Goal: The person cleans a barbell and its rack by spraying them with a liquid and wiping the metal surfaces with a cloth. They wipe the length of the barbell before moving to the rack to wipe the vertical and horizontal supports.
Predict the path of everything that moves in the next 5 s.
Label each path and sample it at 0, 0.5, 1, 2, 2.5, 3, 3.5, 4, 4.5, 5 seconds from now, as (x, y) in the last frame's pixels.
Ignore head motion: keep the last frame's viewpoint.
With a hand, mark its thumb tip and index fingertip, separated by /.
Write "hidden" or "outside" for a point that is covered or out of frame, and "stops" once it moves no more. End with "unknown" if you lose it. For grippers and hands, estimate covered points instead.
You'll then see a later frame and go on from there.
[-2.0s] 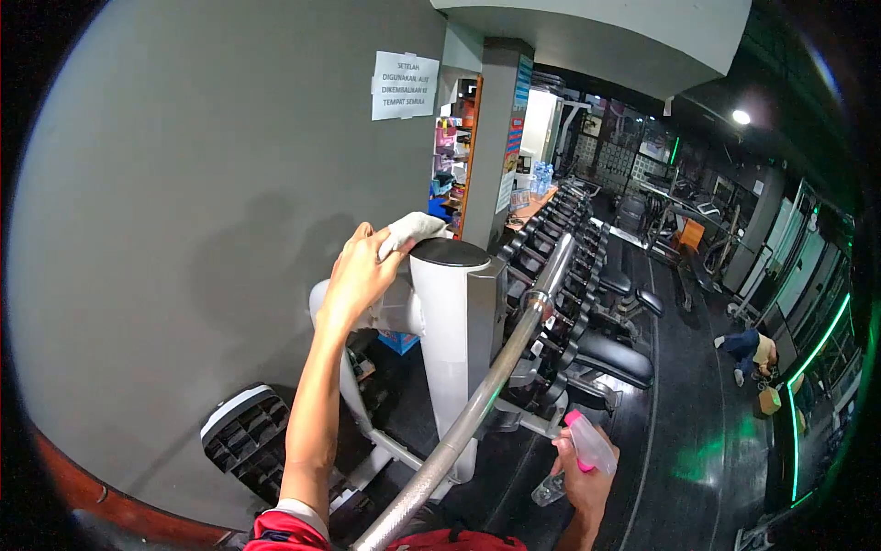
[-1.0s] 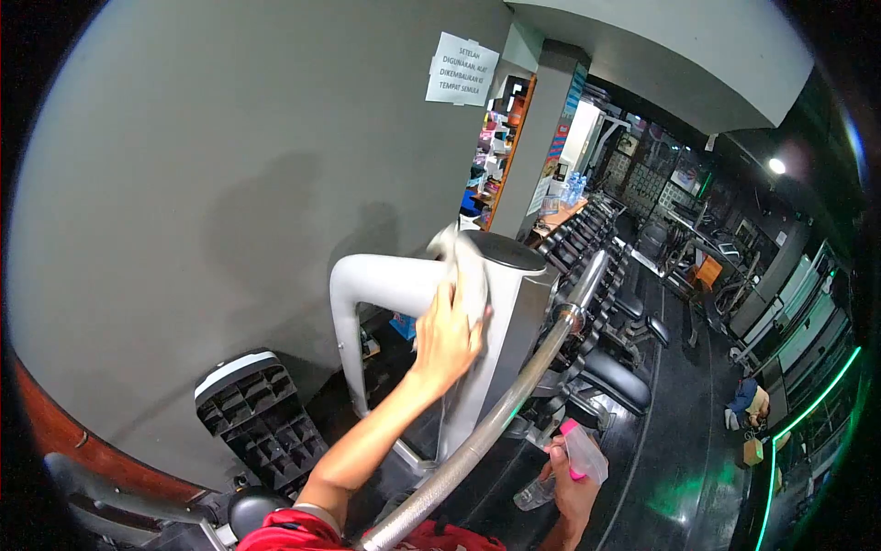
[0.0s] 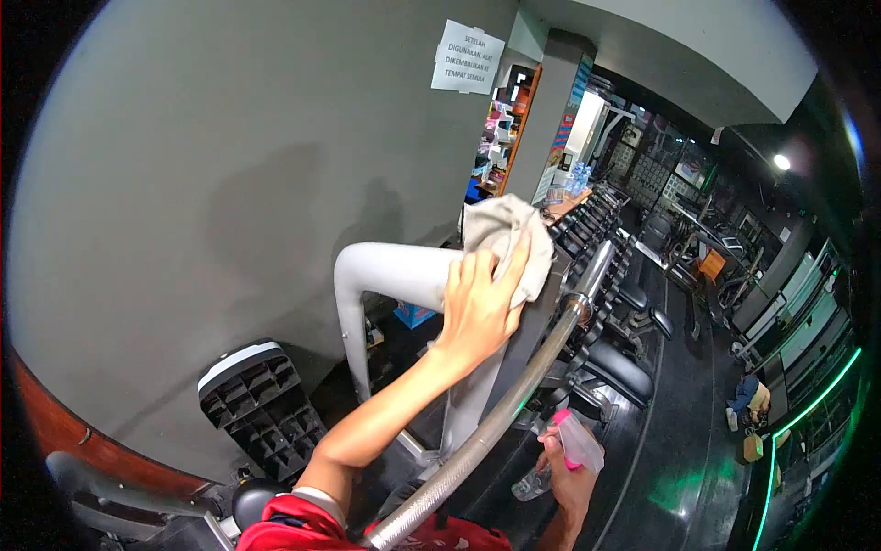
off-white cleaning cloth: (509, 241) (504, 304) (480, 351) (554, 316) (501, 367) (556, 270) (474, 231) (531, 245) (436, 228) (460, 318)
clear spray bottle with pink nozzle: (562, 456) (574, 466) (586, 474) (591, 485) (597, 483) (577, 481) (587, 491) (568, 483) (583, 487) (565, 468)
left hand: (509, 307)/(521, 244) (493, 343)/(513, 303) (474, 379)/(492, 362) (532, 366)/(538, 351) (496, 329)/(506, 316) (526, 268)/(561, 254) (440, 219)/(461, 200) (515, 256)/(537, 221) (437, 204)/(439, 189) (461, 349)/(472, 328)
right hand: (549, 437)/(551, 432) (564, 446)/(566, 439) (576, 453)/(579, 445) (583, 466)/(585, 457) (595, 461)/(595, 456) (571, 462)/(572, 457) (581, 471)/(583, 466) (559, 465)/(561, 458) (588, 464)/(590, 457) (570, 443)/(571, 436)

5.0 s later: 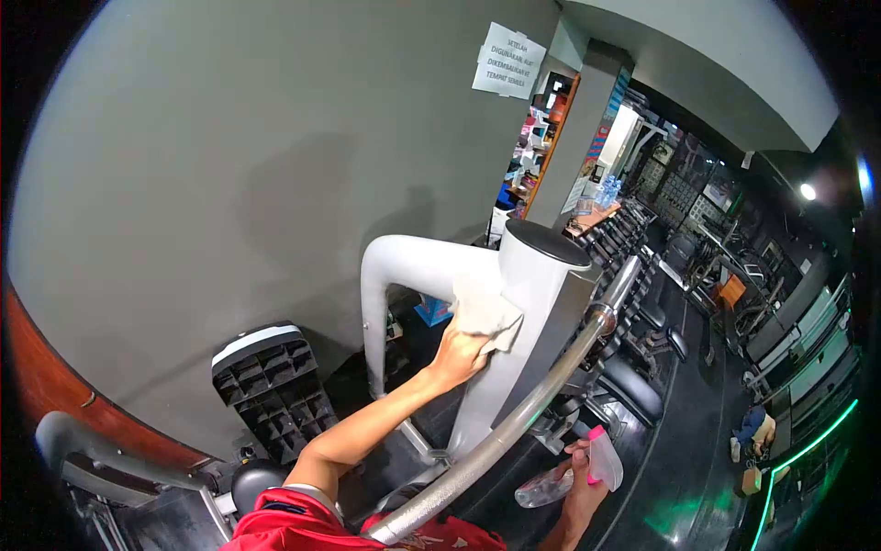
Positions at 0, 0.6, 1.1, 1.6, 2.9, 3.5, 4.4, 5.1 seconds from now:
off-white cleaning cloth: (486, 313) (480, 334) (487, 278) (485, 248) (392, 243) (351, 249) (476, 266) (457, 266)
clear spray bottle with pink nozzle: (575, 471) (634, 395) (562, 368) (509, 367) stops
left hand: (485, 344)/(498, 324) (486, 368)/(491, 338) (487, 318)/(492, 276) (464, 274)/(480, 238) (389, 234)/(403, 223) (347, 240)/(349, 229) (455, 289)/(485, 247) (450, 317)/(467, 271)
right hand: (583, 447)/(584, 440) (615, 375)/(618, 368) (582, 369)/(572, 345) (488, 352)/(490, 344) (486, 357)/(489, 350) (481, 361)/(486, 352) (484, 365)/(488, 358) (483, 369)/(488, 358)

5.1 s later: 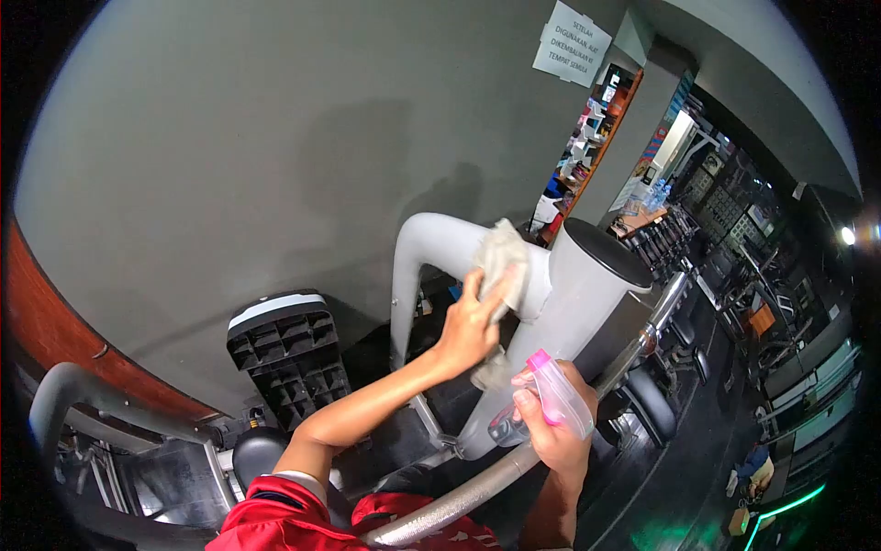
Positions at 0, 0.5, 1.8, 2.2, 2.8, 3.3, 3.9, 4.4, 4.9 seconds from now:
off-white cleaning cloth: (502, 264) (494, 317) (469, 290) (458, 292) (451, 284) (463, 275) (465, 266) (491, 243) (486, 223)
clear spray bottle with pink nozzle: (542, 402) (541, 402) (536, 404) (538, 406) (537, 406) (538, 403) (536, 405) (534, 406) (526, 410)
left hand: (487, 319)/(513, 273) (503, 349)/(517, 321) (501, 325)/(503, 293) (493, 331)/(492, 311) (477, 318)/(472, 291) (486, 305)/(484, 274) (495, 300)/(491, 268) (502, 287)/(511, 247) (494, 255)/(500, 227)
right hand: (516, 393)/(524, 380) (520, 389)/(526, 380) (524, 386)/(533, 377) (525, 386)/(532, 379) (522, 388)/(531, 377) (523, 388)/(531, 377) (511, 393)/(519, 385) (505, 398)/(513, 388) (495, 403)/(505, 392)

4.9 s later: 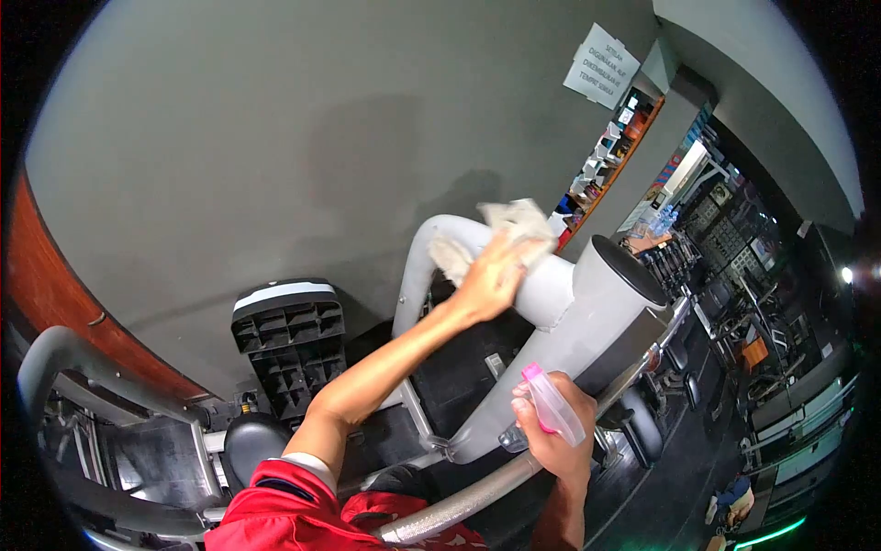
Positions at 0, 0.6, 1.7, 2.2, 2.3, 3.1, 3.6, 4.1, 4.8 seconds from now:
off-white cleaning cloth: (512, 231) (471, 214) (421, 241) (515, 326) (516, 329) (499, 239) (414, 269) (423, 275) (530, 236)
left hand: (517, 263)/(525, 237) (472, 228)/(473, 211) (445, 252)/(434, 241) (500, 300)/(518, 296) (507, 313)/(523, 309) (507, 275)/(515, 254) (418, 257)/(415, 253) (418, 255)/(436, 251) (510, 246)/(516, 227)

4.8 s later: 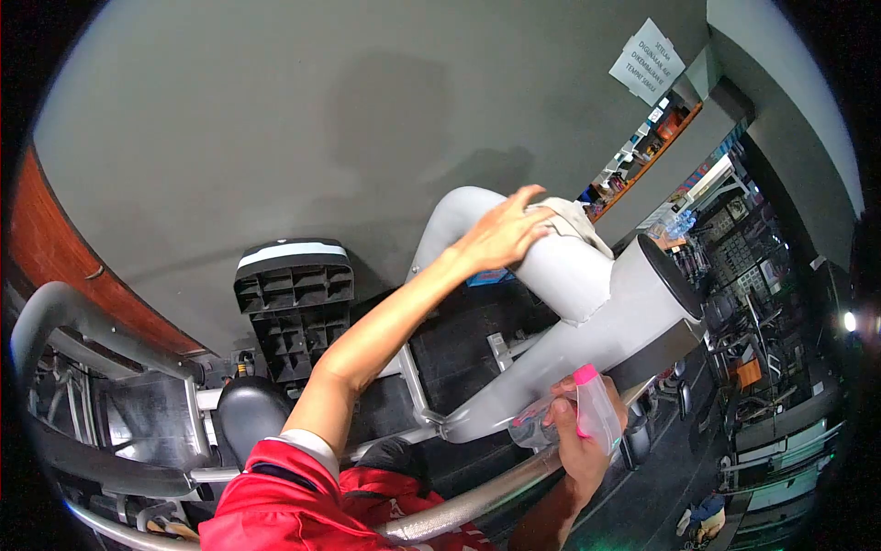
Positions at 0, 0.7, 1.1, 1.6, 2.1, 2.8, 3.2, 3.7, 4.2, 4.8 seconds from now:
off-white cleaning cloth: (567, 223) (436, 282) (459, 187) (555, 287) (588, 343) (584, 361) (626, 349) (687, 328) (623, 350) (596, 295)
clear spray bottle with pink nozzle: (569, 415) (569, 414) (579, 415) (619, 451) (641, 509) (617, 531) (613, 538) (609, 541) (602, 542) (599, 539)
left hand: (545, 230)/(553, 211) (437, 243)/(440, 245) (487, 208)/(480, 199) (557, 346)/(569, 334) (597, 361)/(618, 330) (598, 372)/(612, 337) (632, 366)/(654, 335) (660, 340)/(680, 322) (606, 346)/(614, 333) (590, 316)/(603, 279)
right hand: (556, 397)/(564, 386) (555, 398)/(564, 387) (561, 398)/(568, 389) (639, 466)/(643, 444) (675, 510)/(677, 502) (646, 526)/(651, 518) (639, 530)/(642, 521) (632, 530)/(634, 521) (626, 531)/(628, 524) (622, 528)/(625, 521)

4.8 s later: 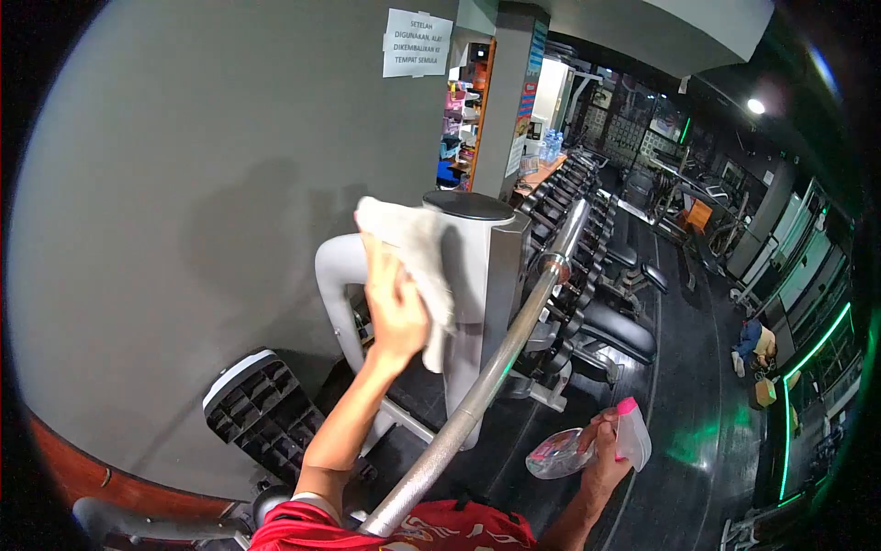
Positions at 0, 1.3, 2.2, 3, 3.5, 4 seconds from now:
off-white cleaning cloth: (413, 262) (466, 305) (442, 323) (470, 246) (480, 251) (489, 177)
clear spray bottle with pink nozzle: (591, 446) (581, 446) (564, 429) (543, 420) (549, 427) (574, 442)
left hand: (418, 280)/(412, 247) (464, 329)/(469, 308) (447, 338)/(446, 322) (465, 212)/(460, 201) (476, 209)/(468, 199) (479, 199)/(480, 180)
right hand: (604, 424)/(605, 416) (594, 423)/(596, 415) (572, 406)/(575, 397) (544, 400)/(548, 392) (554, 406)/(557, 399) (578, 422)/(582, 413)

